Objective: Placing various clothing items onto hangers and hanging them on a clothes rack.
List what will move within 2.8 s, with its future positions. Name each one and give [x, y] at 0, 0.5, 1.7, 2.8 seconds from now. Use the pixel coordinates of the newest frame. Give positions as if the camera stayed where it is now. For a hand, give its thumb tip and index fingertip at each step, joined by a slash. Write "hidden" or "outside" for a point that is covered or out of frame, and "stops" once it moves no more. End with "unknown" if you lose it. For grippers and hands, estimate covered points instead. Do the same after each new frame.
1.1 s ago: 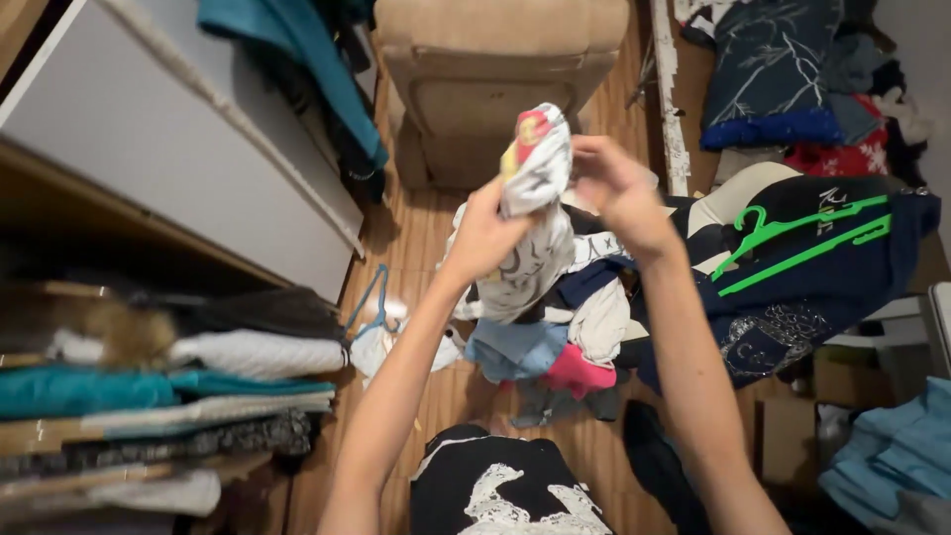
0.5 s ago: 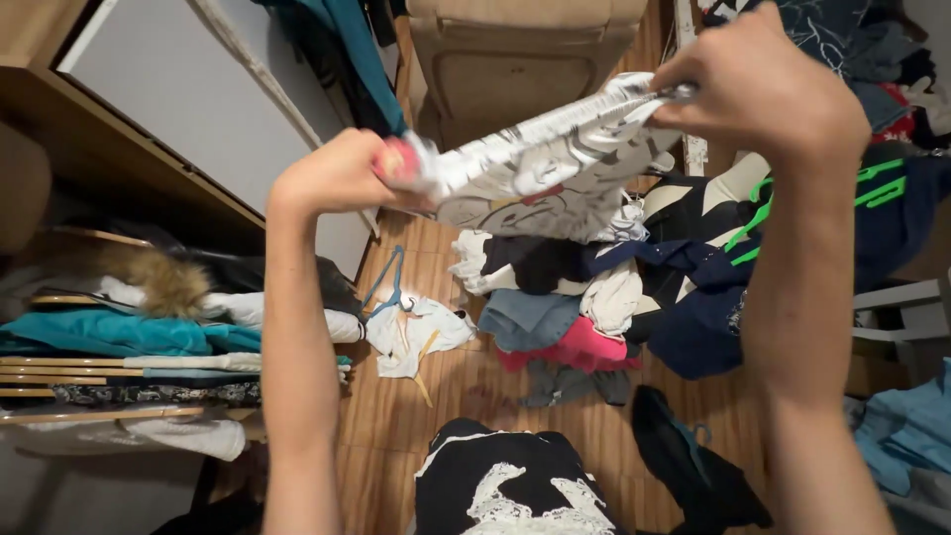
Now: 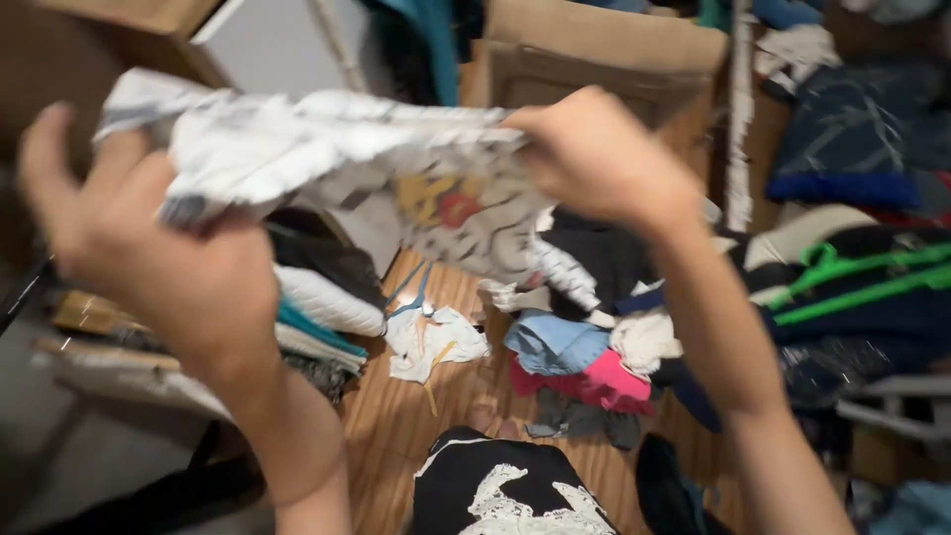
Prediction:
white cartoon-print garment: [379, 171] [336, 335] [460, 278] [450, 276]
left hand: [232, 200]/[226, 166] [289, 423]/[261, 422] [437, 248]/[422, 231] [365, 281]/[356, 261]
right hand: [528, 159]/[505, 135] [410, 260]/[393, 247] [500, 295]/[488, 235] [589, 236]/[572, 225]

